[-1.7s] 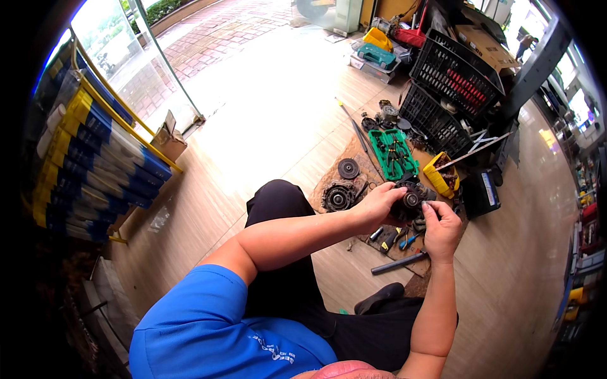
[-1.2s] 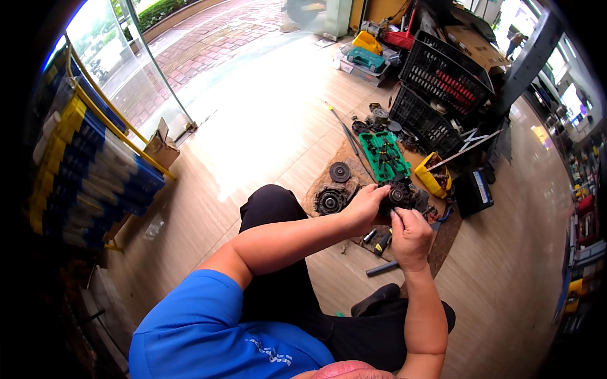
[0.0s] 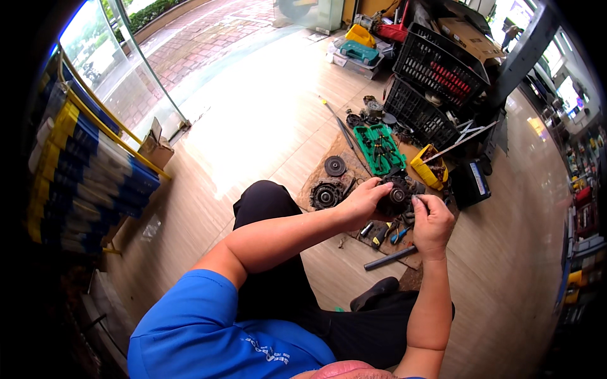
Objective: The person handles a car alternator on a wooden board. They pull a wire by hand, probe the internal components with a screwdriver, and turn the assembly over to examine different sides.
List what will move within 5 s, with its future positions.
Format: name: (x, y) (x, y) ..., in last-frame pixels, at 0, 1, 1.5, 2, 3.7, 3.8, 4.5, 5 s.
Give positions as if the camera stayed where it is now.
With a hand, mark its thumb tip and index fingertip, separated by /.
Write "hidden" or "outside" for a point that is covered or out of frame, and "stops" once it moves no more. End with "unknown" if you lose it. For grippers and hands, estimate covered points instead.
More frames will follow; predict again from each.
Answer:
small piece of sandpaper: (414, 197) (418, 199) (389, 207) (421, 197) (384, 207) (383, 207) (411, 205) (412, 200)
right hand: (417, 199)/(419, 199) (422, 202)/(424, 201) (391, 211)/(396, 211) (425, 199)/(427, 200) (389, 210)/(394, 214) (387, 209)/(392, 214) (412, 208)/(415, 210) (414, 202)/(416, 202)

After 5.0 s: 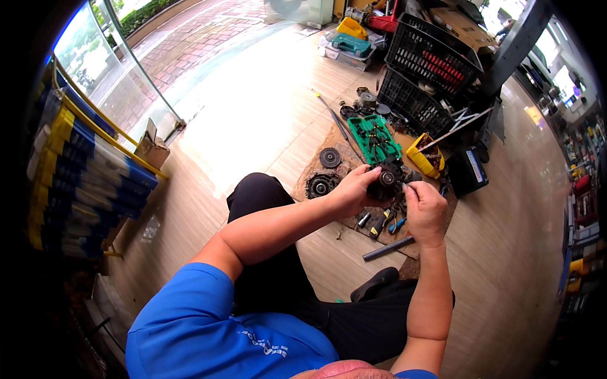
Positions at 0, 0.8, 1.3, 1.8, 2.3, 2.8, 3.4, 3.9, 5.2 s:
black alternator rotor: (384, 182) (379, 174) (388, 191) (378, 172) (393, 198) (379, 175) (389, 186) (383, 175) (381, 186)
small piece of sandpaper: (405, 186) (384, 190) (408, 187) (387, 188) (411, 191) (383, 191) (409, 188) (404, 186) (446, 181)
left hand: (379, 168)/(386, 173) (372, 164)/(379, 164) (385, 175)/(389, 179) (370, 162)/(380, 162) (392, 183)/(393, 186) (371, 163)/(379, 164) (382, 171)/(389, 174) (375, 163)/(383, 165) (366, 164)/(371, 168)
right hand: (408, 187)/(410, 188) (388, 192)/(393, 194) (411, 190)/(415, 191) (390, 190)/(394, 192) (414, 192)/(418, 193) (386, 194)/(390, 195) (411, 190)/(414, 191) (406, 188)/(410, 188) (449, 183)/(451, 182)

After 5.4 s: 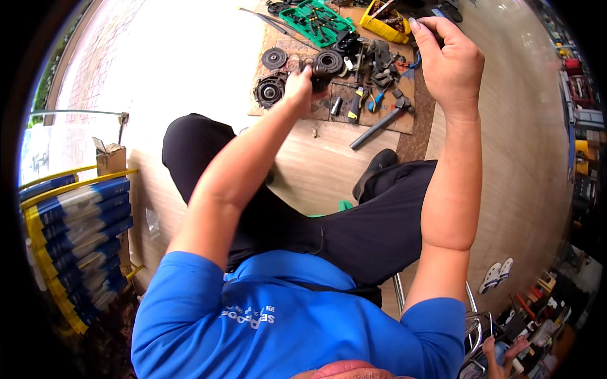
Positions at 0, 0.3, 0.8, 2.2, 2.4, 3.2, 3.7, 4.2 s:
black alternator rotor: (317, 78) (316, 116) (324, 96) stops
small piece of sandpaper: (413, 21) (441, 25) (414, 44) hidden hidden hidden hidden hidden
left hand: (306, 69)/(309, 72) (309, 108)/(308, 112) (317, 88)/(305, 87) (266, 16)/(293, 20) (290, 18)/(314, 25) (314, 21)/(339, 29) (314, 19)/(338, 28) (307, 19)/(335, 27)
right hand: (412, 21)/(417, 20) (444, 29)/(446, 29) (418, 48)/(419, 48) unknown

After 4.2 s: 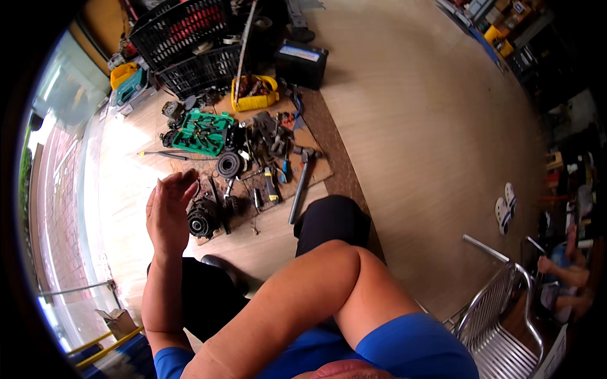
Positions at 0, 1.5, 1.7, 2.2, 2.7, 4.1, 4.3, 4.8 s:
small piece of sandpaper: hidden hidden hidden (175, 152) (168, 177) (199, 170) (198, 170) (196, 166)
left hand: (157, 184)/(178, 174) (164, 188)/(185, 176) (170, 186)/(187, 170) (160, 159)/(175, 138) (150, 172)/(165, 162) (169, 155)/(186, 154) (167, 158)/(185, 152) (161, 159)/(178, 149)

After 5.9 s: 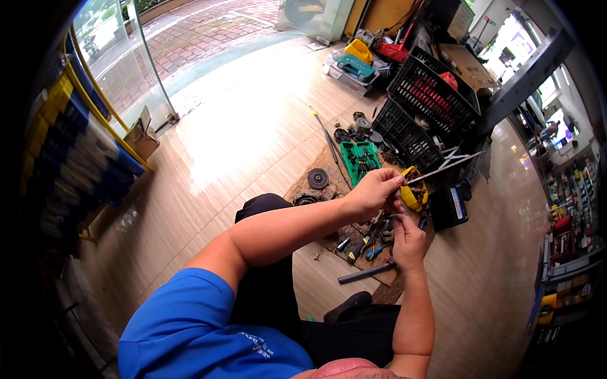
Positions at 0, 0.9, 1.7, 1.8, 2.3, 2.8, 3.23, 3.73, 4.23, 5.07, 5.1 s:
small piece of sandpaper: (396, 214) (399, 216) (404, 227) (399, 222) (393, 217) (388, 201) (393, 197) (407, 198) (407, 202) (401, 204) (401, 204)
left hand: (402, 177)/(403, 185) (410, 191)/(411, 203) (398, 227)/(390, 226) (396, 226)/(387, 225) (389, 217)/(385, 221) (387, 197)/(390, 204) (388, 189)/(394, 194) (402, 191)/(406, 195) (405, 197)/(412, 203) (392, 168)/(398, 169) (391, 168)/(397, 170)
right hand: (396, 221)/(395, 216) (401, 225)/(399, 222) (407, 227)/(408, 226) (404, 225)/(405, 223) (398, 220)/(398, 221) (387, 221)/(393, 203) (388, 215)/(392, 199) (405, 207)/(407, 206) (404, 209)/(407, 210) (400, 208)/(401, 207) (400, 208)/(401, 207)

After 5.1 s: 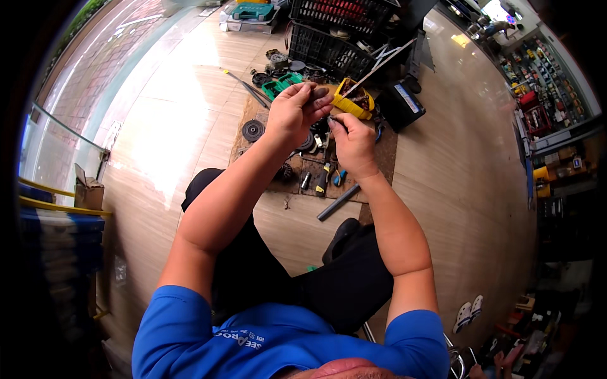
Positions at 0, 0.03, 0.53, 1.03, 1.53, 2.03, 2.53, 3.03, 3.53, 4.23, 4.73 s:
small piece of sandpaper: (331, 118) (330, 119) (332, 128) (343, 125) (335, 119) (330, 124) (350, 115) (343, 118) (327, 121) (344, 123) (341, 122)
left hand: (305, 86)/(313, 84) (304, 86)/(312, 85) (319, 91)/(328, 95) (337, 131)/(339, 140) (331, 116)/(327, 119) (326, 103)/(335, 104) (344, 124)/(351, 123) (336, 128)/(341, 124) (307, 86)/(318, 86) (333, 116)/(344, 123) (331, 121)/(339, 124)
right hand: (331, 123)/(333, 121) (331, 123)/(332, 122) (336, 130)/(338, 128) (346, 124)/(351, 124) (340, 124)/(341, 123) (330, 129)/(331, 122) (355, 114)/(347, 116) (348, 116)/(341, 118) (331, 121)/(319, 127) (346, 128)/(346, 125) (348, 123)/(349, 121)

